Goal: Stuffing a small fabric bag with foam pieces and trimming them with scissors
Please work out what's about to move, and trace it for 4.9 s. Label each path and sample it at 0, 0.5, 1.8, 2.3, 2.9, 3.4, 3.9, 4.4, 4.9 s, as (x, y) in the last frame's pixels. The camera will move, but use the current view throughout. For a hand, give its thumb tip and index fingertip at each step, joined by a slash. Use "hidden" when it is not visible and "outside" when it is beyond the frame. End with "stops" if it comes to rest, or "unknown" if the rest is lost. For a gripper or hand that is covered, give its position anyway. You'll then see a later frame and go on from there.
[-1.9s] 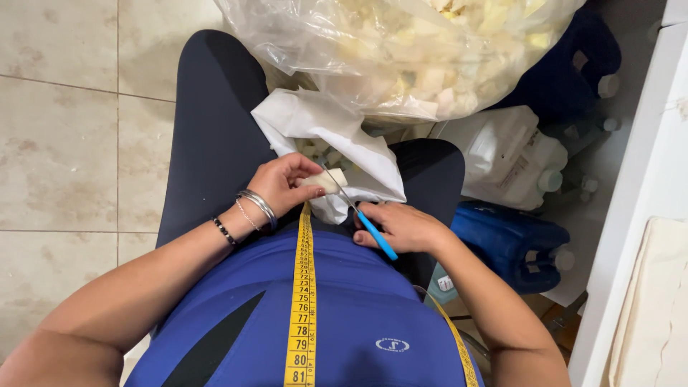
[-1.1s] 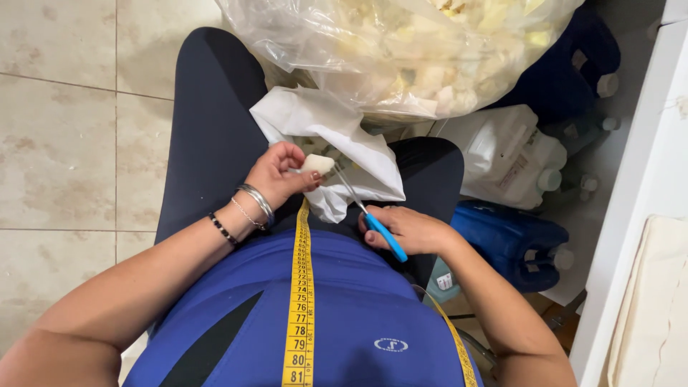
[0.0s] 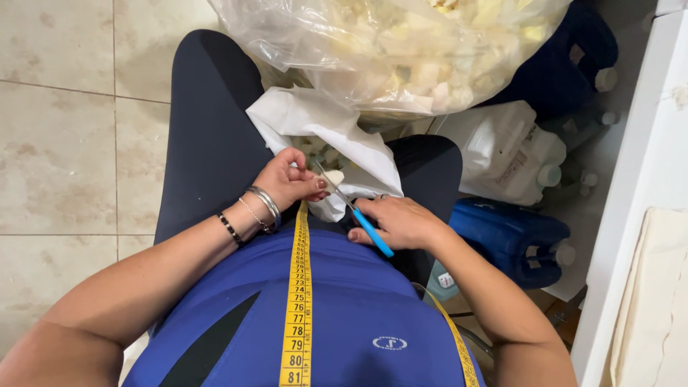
blue-handled scissors: (355, 211) (367, 209) (436, 174) (439, 174) (425, 175) (377, 217) (358, 200) (365, 208) (355, 200)
handful of small foam pieces: hidden hidden hidden hidden outside (309, 172) (313, 165) (315, 171) (312, 182)
left hand: (323, 184)/(307, 167) (317, 176)/(307, 161) outside outside (447, 5)/outside (319, 172)/(317, 152) (328, 176)/(319, 154) (319, 169)/(318, 167) (321, 176)/(318, 179)
right hand: (348, 235)/(363, 224) (357, 233)/(371, 228) (429, 194)/(405, 175) (437, 194)/(409, 174) (411, 192)/(402, 173) (373, 239)/(380, 234) (348, 219)/(370, 214) (355, 229)/(370, 223) (346, 218)/(362, 222)

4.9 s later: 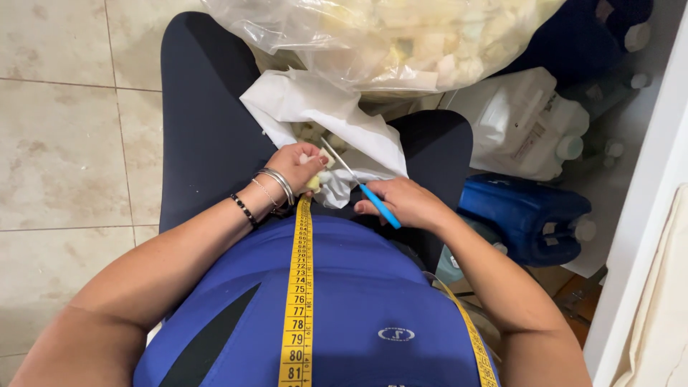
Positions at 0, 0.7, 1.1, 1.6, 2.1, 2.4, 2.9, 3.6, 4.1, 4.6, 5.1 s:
blue-handled scissors: (361, 185) (368, 198) (354, 193) (365, 189) (352, 184) (372, 189) (385, 191) (373, 193) (363, 195) (360, 193) (371, 190)
handful of small foam pieces: (317, 167) (315, 163) (317, 162) (317, 156) (314, 163) (321, 176) (319, 163) (315, 143) (321, 151) (325, 160) (323, 155)
left hand: (326, 160)/(323, 163) (326, 161)/(318, 137) (325, 161)/(318, 153) (317, 152)/(312, 147) (319, 155)/(312, 152) (331, 176)/(322, 157) (321, 150)/(320, 132) (331, 150)/(323, 130) (332, 156)/(323, 148) (333, 164)/(327, 158) (324, 152)/(321, 148)
right hand: (352, 204)/(369, 207) (362, 219)/(376, 219) (344, 212)/(360, 212) (355, 208)/(368, 214) (342, 201)/(356, 209) (366, 212)/(375, 204) (375, 217)/(381, 203) (363, 218)/(377, 214) (353, 217)/(368, 215) (349, 212)/(365, 214) (359, 209)/(372, 215)

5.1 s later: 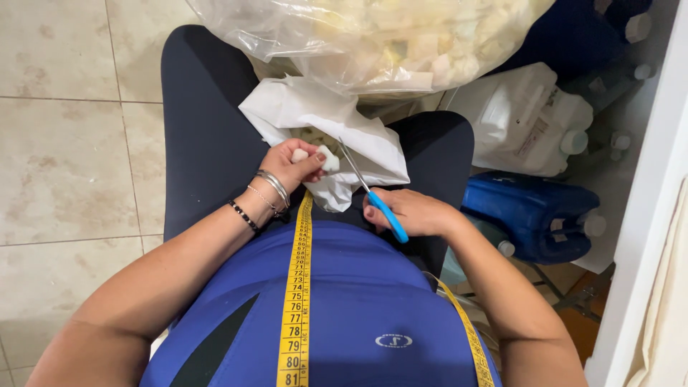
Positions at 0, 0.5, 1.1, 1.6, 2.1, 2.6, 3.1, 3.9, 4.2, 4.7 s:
blue-handled scissors: (370, 193) (354, 197) (356, 200) (370, 195) (367, 207) (364, 198) (361, 199) (403, 196) (451, 174) (455, 168)
handful of small foam pieces: (321, 159) (321, 161) (323, 168) (323, 159) (315, 162) (319, 159) (336, 167) hidden hidden hidden
left hand: (323, 157)/(320, 153) (326, 162)/(322, 159) (330, 173)/(326, 169) (326, 162)/(322, 154) (335, 179)/(326, 139) (332, 183)/(316, 131) (333, 171)/(331, 178) (316, 159)/(314, 128) (378, 134)/(387, 115) outside
right hand: (358, 213)/(372, 218) (342, 216)/(360, 217) (346, 219)/(360, 220) (360, 213)/(373, 219) (361, 229)/(375, 223) (358, 223)/(379, 217) (352, 223)/(370, 218) (395, 226)/(398, 218) (437, 195)/(421, 166) (443, 186)/(428, 157)

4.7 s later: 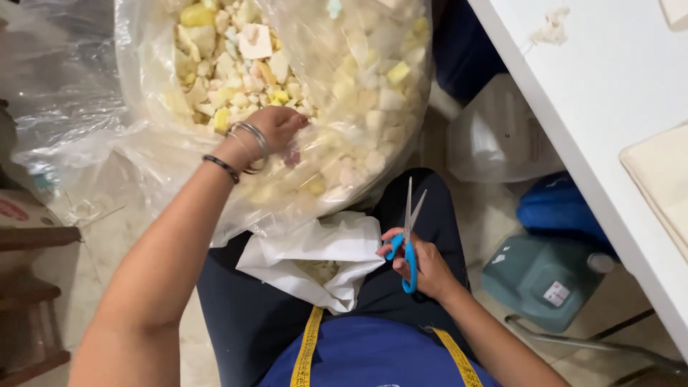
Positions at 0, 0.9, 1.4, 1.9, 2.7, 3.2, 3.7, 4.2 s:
blue-handled scissors: (406, 239) (406, 234) (401, 236) (397, 238) (355, 305) (334, 305) (350, 300) (347, 299)
handful of cream and white foam chunks: hidden hidden (227, 101) (223, 91) (302, 294) (319, 292) stops
left hand: (302, 121)/(305, 127) (319, 115)/(332, 90) (247, 124)/(239, 63) (237, 90)/(237, 85) (303, 293)/(310, 290) (322, 293)/(325, 290) (318, 282)/(320, 276) (320, 288)/(323, 282)
right hand: (393, 265)/(386, 238) (394, 258)/(385, 237) (386, 260)/(382, 240) (382, 261)/(379, 241) (357, 336)/(362, 312) (331, 332)/(352, 315) (348, 328)/(367, 310) (345, 325)/(368, 306)

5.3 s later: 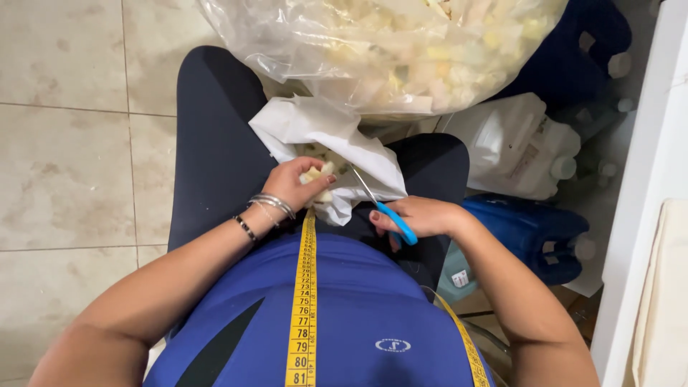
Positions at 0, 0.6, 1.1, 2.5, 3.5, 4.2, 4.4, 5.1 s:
blue-handled scissors: (378, 205) (375, 217) (361, 212) (355, 207) (362, 218) (367, 202) (366, 202) (357, 206)
left hand: (332, 181)/(323, 167) (323, 174)/(324, 162) (328, 170)/(322, 165) (328, 177)/(323, 169) (306, 136)/(321, 149) (325, 183)/(323, 162) (330, 175)/(327, 161) (328, 183)/(313, 168)
right hand: (368, 218)/(382, 238) (369, 240)/(381, 240) (351, 234)/(368, 232) (345, 226)/(361, 225) (356, 240)/(371, 234) (355, 224)/(378, 219) (356, 225)/(380, 216) (347, 230)/(367, 222)

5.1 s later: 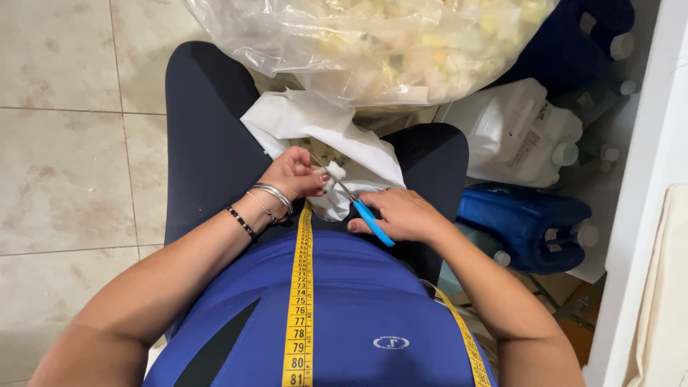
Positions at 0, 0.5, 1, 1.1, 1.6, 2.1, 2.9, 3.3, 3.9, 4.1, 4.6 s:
blue-handled scissors: (356, 202) (372, 209) (357, 203) (357, 204) (355, 207) (375, 204) (437, 154) (437, 146) stops
large clear plastic bag of foam: (372, 46) (372, 46) (372, 46) (372, 46) (372, 46) (372, 46) outside outside outside stops
left hand: (327, 179)/(311, 164) (326, 167)/(315, 154) (328, 175)/(322, 165) (327, 174)/(321, 164) (326, 181)/(307, 164) (321, 168)/(303, 155) outside (345, 57)/(347, 56) outside outside outside
right hand: (346, 227)/(366, 218) (362, 232)/(381, 224) (348, 227)/(366, 220) (348, 228)/(366, 221) (348, 230)/(364, 223) (370, 228)/(379, 222) (425, 168)/(414, 145) (427, 156)/(414, 139) (425, 151)/(416, 136) stops

